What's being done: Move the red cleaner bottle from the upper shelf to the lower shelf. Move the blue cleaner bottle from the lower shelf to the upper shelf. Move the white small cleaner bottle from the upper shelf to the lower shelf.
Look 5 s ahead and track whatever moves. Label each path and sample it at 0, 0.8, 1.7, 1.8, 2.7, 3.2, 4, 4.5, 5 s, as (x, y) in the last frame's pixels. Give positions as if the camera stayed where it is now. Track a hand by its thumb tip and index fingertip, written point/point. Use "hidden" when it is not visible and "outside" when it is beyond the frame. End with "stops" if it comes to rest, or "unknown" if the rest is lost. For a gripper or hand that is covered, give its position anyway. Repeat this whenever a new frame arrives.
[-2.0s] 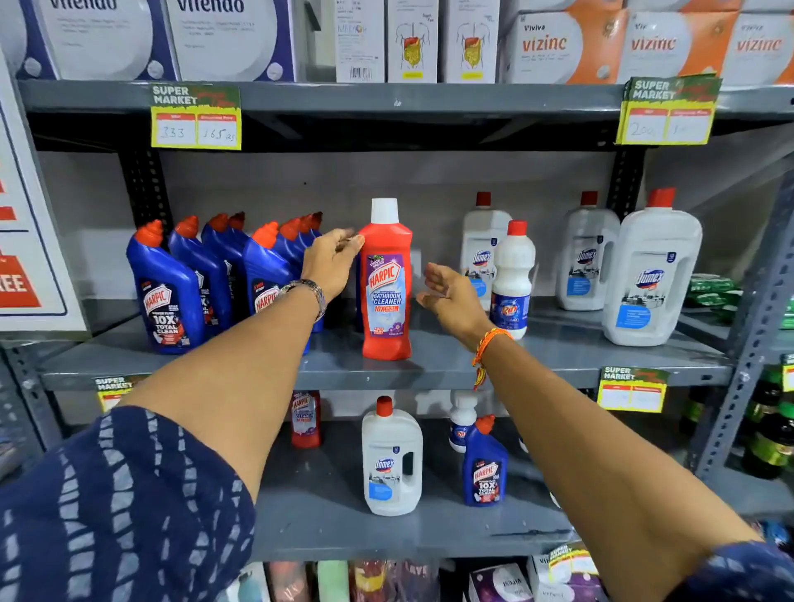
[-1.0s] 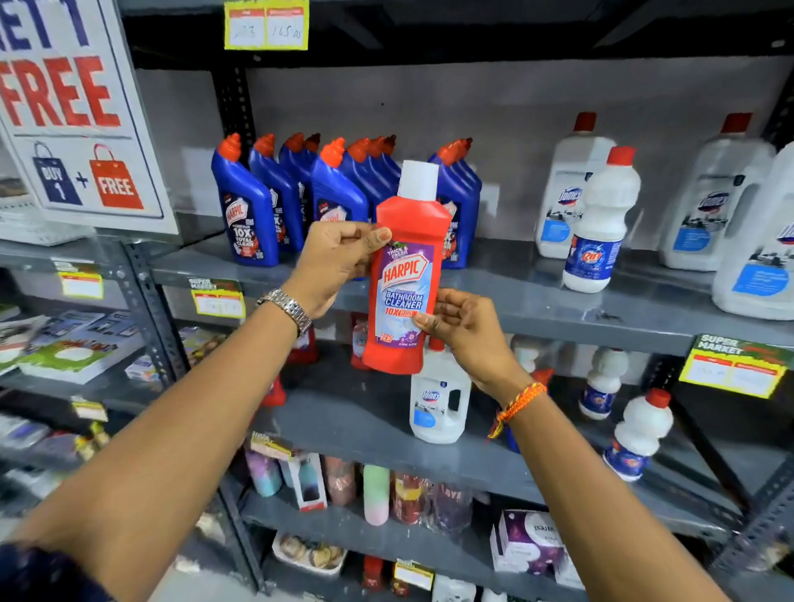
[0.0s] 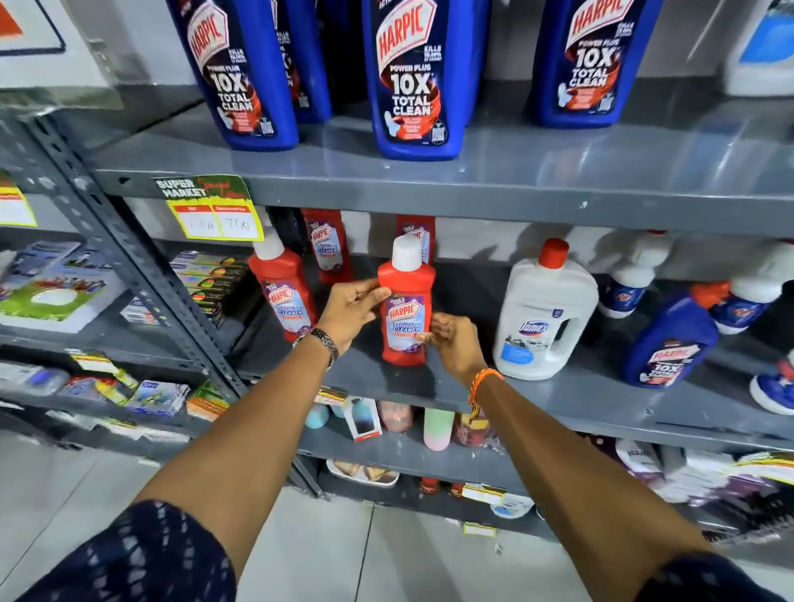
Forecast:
blue Harpic cleaner bottle: (671, 339) (671, 339) (671, 339) (676, 335) outside outside (601, 39) (572, 58) (572, 58)
left hand: (384, 296)/(388, 286) (366, 311)/(356, 298) (639, 399)/(604, 348) (633, 392)/(612, 351) (754, 376)/(763, 318) (635, 125)/outside (586, 135)/outside outside outside
right hand: (421, 337)/(418, 323) (455, 349)/(454, 330) (711, 352)/(723, 323) (700, 350)/(704, 322) outside outside outside outside outside

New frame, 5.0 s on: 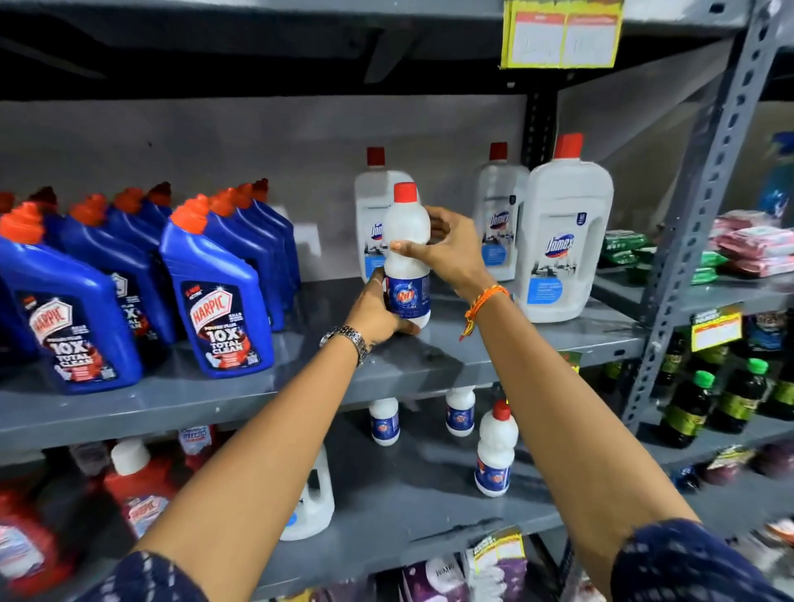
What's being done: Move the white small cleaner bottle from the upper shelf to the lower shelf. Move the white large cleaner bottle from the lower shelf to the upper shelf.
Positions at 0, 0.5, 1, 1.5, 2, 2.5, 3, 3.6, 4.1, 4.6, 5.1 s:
small white Rin bottle: (407, 257) (430, 281) (434, 469) (398, 470) (397, 461) stops
large white Domex bottle: (310, 494) (310, 494) (310, 494) (310, 494) (310, 494) (310, 494) (288, 473) (277, 526) (324, 367) (400, 244) (399, 259)
left hand: (425, 335)/(399, 279) (458, 389)/(416, 301) (458, 558)/(418, 471) (415, 523)/(389, 479) (414, 514)/(389, 473) (369, 539)/(352, 516) (299, 541)/(269, 488) outside/(266, 534) (341, 480)/(298, 390) (394, 334)/(366, 270) (391, 332)/(372, 278)
right hand: (393, 248)/(416, 217) (419, 268)/(434, 229) (430, 483)/(443, 418) (401, 483)/(404, 436) (398, 473)/(400, 430) (388, 449)/(403, 404) (317, 475)/(316, 432) (317, 524)/(307, 467) (400, 362)/(387, 271) (436, 231)/(439, 176) (435, 249)/(429, 219)

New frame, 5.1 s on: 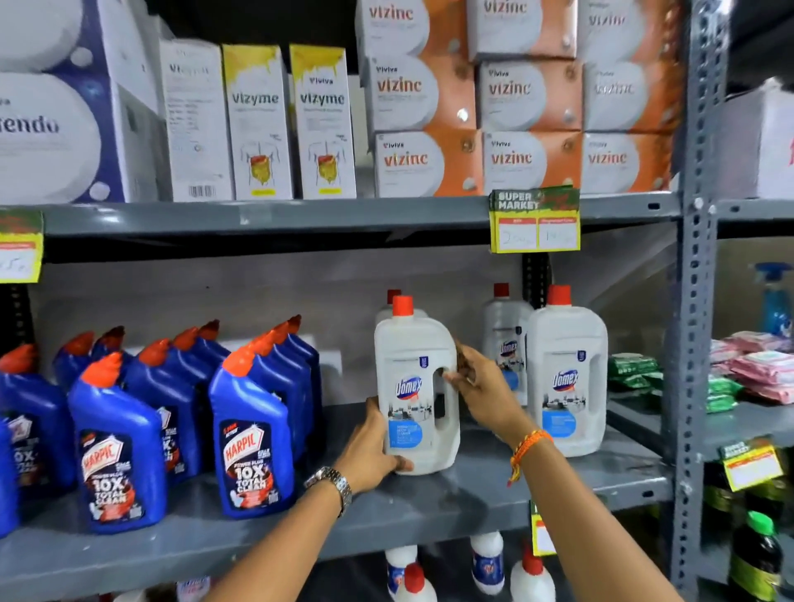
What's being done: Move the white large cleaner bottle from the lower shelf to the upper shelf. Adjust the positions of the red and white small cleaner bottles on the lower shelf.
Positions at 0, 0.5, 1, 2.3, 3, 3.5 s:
blue Harpic cleaner bottle: (251, 437) (251, 437) (262, 416) (271, 402) stops
small white Rin bottle: (414, 587) (414, 587) (414, 587) (414, 587) outside outside
left hand: (409, 462)/(391, 406) (403, 460)/(388, 409) (242, 500)/(223, 445) outside outside outside
right hand: (448, 379)/(442, 351) (449, 406)/(448, 381) (260, 483)/(280, 441) outside outside outside

